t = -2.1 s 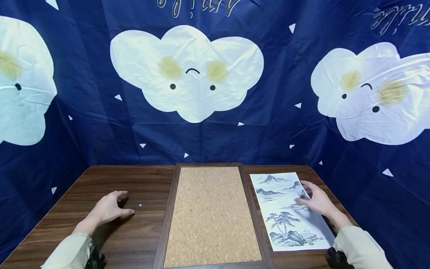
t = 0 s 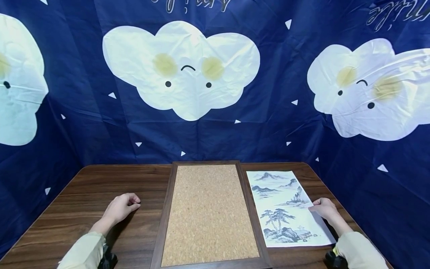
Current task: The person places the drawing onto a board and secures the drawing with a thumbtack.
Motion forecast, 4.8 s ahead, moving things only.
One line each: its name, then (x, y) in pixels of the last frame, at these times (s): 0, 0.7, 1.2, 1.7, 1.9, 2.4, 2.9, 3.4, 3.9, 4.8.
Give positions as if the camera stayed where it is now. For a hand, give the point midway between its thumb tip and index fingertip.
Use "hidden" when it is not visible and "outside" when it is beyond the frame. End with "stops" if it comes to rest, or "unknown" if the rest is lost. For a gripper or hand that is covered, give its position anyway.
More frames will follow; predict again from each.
ink landscape drawing on white paper: (285, 205) (291, 200) (293, 190) (286, 178) (273, 178) (241, 181) (220, 192) (214, 202) (210, 202) (209, 202)
left hand: (132, 206) (132, 207) (132, 204) (132, 202) (134, 201) (143, 198) (152, 197) (161, 194) (167, 194) (167, 195)
right hand: (308, 210) (316, 201) (319, 192) (309, 183) (296, 182) (264, 184) (244, 193) (238, 198) (234, 202) (238, 199)

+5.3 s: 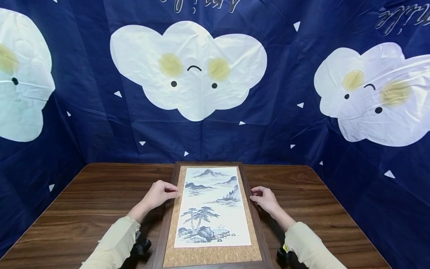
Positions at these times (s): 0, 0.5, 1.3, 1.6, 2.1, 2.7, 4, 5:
small silver thumbtack: hidden hidden (187, 182) (193, 178) (193, 177) (202, 187) (203, 188) (205, 180)
left hand: (172, 194) (174, 190) (181, 185) (186, 180) (186, 179) (196, 188) (196, 190) (198, 181)

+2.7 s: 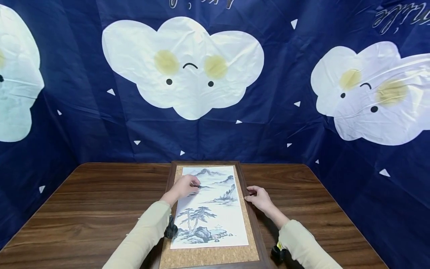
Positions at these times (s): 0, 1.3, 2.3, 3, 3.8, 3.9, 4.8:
small silver thumbtack: (199, 187) (200, 188) (201, 180) (203, 172) hidden hidden hidden
left hand: (193, 188) (192, 190) (194, 181) (197, 173) (197, 170) stops

